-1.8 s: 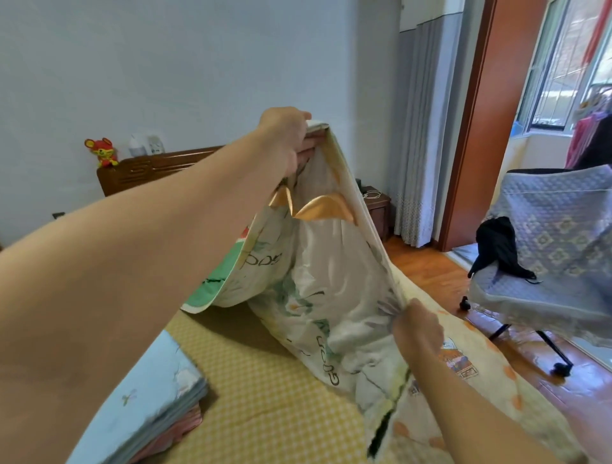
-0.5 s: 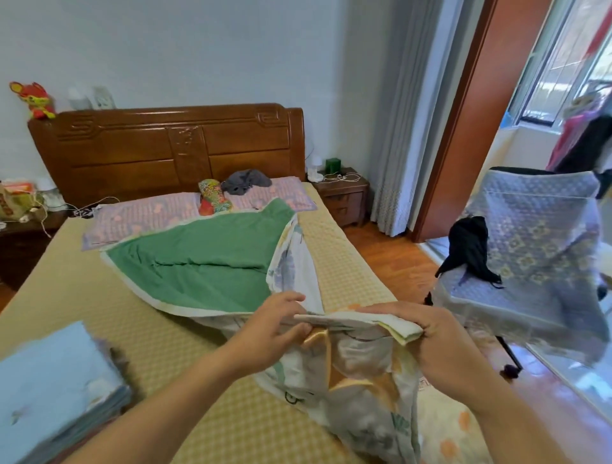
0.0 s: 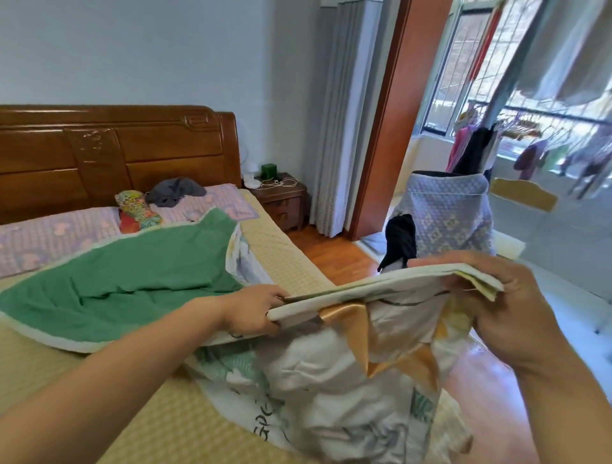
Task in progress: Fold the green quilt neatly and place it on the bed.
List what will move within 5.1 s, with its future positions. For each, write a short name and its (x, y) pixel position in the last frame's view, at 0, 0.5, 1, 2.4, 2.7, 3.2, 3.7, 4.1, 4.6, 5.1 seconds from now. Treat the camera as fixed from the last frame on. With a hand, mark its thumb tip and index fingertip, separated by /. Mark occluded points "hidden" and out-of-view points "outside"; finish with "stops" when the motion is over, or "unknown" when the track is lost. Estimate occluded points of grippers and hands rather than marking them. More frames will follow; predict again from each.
green and white leaf-print quilt: (273, 330) (257, 330) (262, 326) (272, 257) (296, 227) (371, 267) (349, 349) (364, 303) (336, 300) (319, 305)
left hand: (279, 331)/(286, 318) (321, 289)/(330, 282) (244, 320)/(255, 312) (109, 164)/(121, 153) (81, 55)/(91, 75) (292, 180)/(286, 204) (373, 296)/(356, 303) (310, 316)/(288, 318) (200, 367)/(188, 383) (250, 347)/(215, 324)
right hand: (432, 291)/(418, 265) (445, 245)/(430, 241) (470, 199)/(464, 197) (450, 115)/(443, 120) (458, 82)/(452, 97) (495, 111)/(479, 122) (368, 298)/(388, 297) (465, 158)/(452, 141) (430, 122)/(420, 118) (368, 128)/(365, 138)

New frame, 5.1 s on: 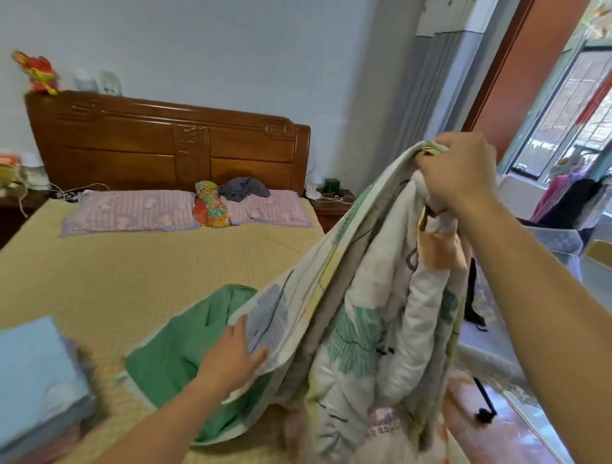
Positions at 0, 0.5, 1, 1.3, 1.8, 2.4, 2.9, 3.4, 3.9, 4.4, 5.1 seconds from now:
green and white leaf-print quilt: (339, 320) (357, 321) (345, 324) (345, 324) (344, 339) (325, 367) (292, 378) (414, 325) (319, 279) (346, 292) (358, 319)
left hand: (267, 341)/(243, 311) (282, 283)/(286, 275) (300, 329)/(295, 308) (286, 342)/(280, 338) (251, 363)/(235, 379) (179, 356)/(172, 367) (344, 380)/(337, 381) (318, 359)/(294, 360) (142, 223)/(123, 241) (341, 239)/(318, 233) (305, 319)/(322, 265)
right hand: (425, 155)/(420, 164) (428, 144)/(434, 158) (414, 149)/(434, 161) (429, 137)/(450, 152) (453, 167)/(453, 174) (424, 255)/(434, 267) (330, 405)/(341, 405) (522, 175)/(510, 162) (438, 84)/(438, 100) (370, 124)/(375, 124) (376, 127)/(380, 131)

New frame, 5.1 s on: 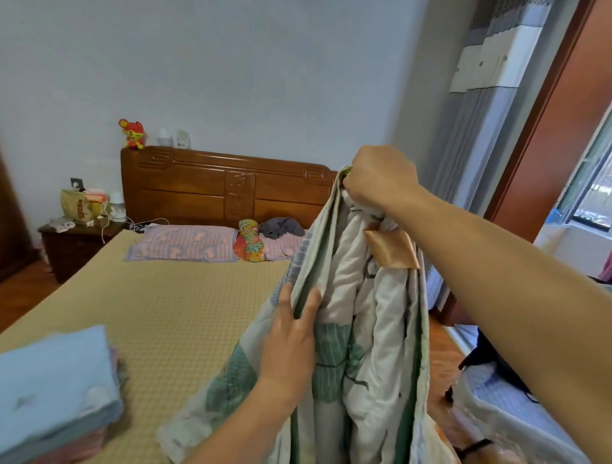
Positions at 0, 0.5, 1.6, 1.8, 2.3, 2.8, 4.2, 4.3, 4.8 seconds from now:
green and white leaf-print quilt: (339, 344) (336, 345) (257, 355) (256, 370) (273, 406) (294, 386) outside stops
left hand: (297, 343)/(315, 293) (303, 385)/(302, 389) (139, 278)/(156, 258) (125, 289)/(140, 290) (281, 318)/(283, 326) (174, 387)/(190, 378) outside outside outside
right hand: (358, 175)/(361, 179) (380, 164)/(379, 171) (371, 259)/(378, 266) (351, 290)/(363, 300) (274, 341)/(281, 337) (329, 279)/(327, 288) outside outside outside

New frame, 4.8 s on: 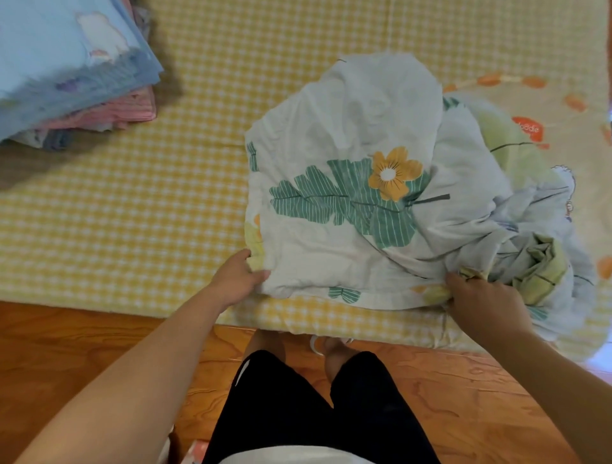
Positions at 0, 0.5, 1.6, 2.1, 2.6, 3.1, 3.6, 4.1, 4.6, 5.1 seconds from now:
green and white leaf-print quilt: (402, 201) (401, 198) (401, 198) (459, 219) hidden (310, 19) (312, 138) (408, 149) (270, 87) (283, 102)
left hand: (271, 269)/(260, 252) (250, 261)/(244, 261) (195, 247)/(197, 255) (129, 82)/(141, 87) unknown
right hand: (456, 303)/(462, 295) (476, 302)/(473, 298) (495, 310)/(496, 296) outside unknown

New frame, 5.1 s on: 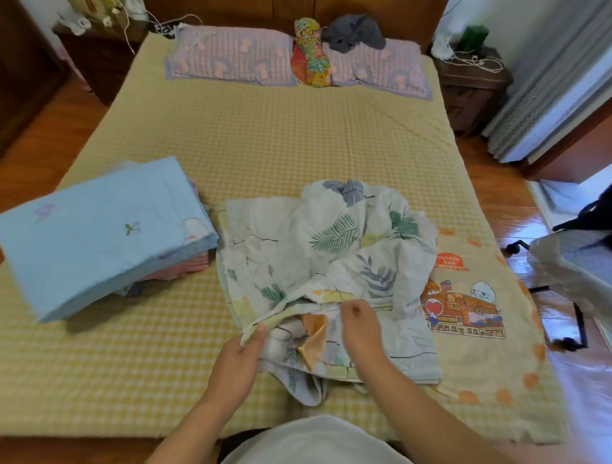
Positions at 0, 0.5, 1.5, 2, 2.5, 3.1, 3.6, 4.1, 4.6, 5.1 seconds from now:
green and white leaf-print quilt: (330, 277) (332, 281) (369, 289) (372, 289) (365, 288) (408, 261) (359, 286) (369, 284) (347, 278) (349, 279)
left hand: (265, 324)/(280, 333) (256, 353)/(248, 378) (237, 382)/(241, 389) (242, 392)/(241, 403) (254, 375)/(243, 392) (271, 371)/(275, 398) (273, 317)/(278, 325) (316, 273)/(335, 293) (311, 311)/(320, 305) (312, 300)/(325, 254)
right hand: (347, 305)/(339, 310) (387, 351)/(388, 351) unknown

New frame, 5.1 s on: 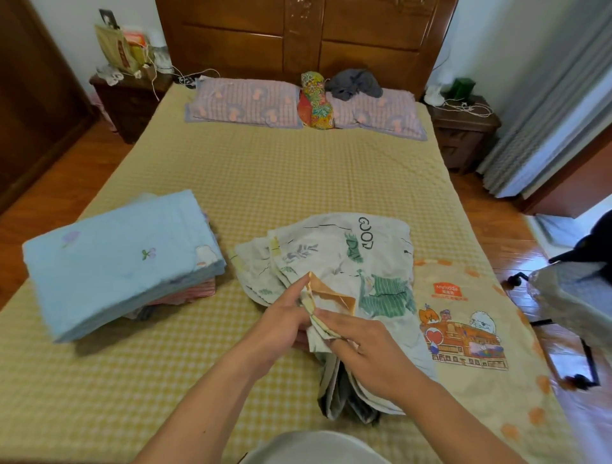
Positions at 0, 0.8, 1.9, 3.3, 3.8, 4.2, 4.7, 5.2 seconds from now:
green and white leaf-print quilt: (344, 297) (397, 277) (495, 210) (487, 223) (481, 228) (473, 227) (453, 224) (501, 170)
left hand: (312, 316)/(323, 275) (369, 240)/(364, 209) (409, 208)/(437, 168) (424, 212)/(421, 202) (461, 219)/(444, 180) (401, 217)/(406, 219) (337, 189)/(352, 195) (418, 110)/(433, 105)
right hand: (329, 336)/(310, 307) (458, 179)/(442, 165) outside outside outside outside outside outside

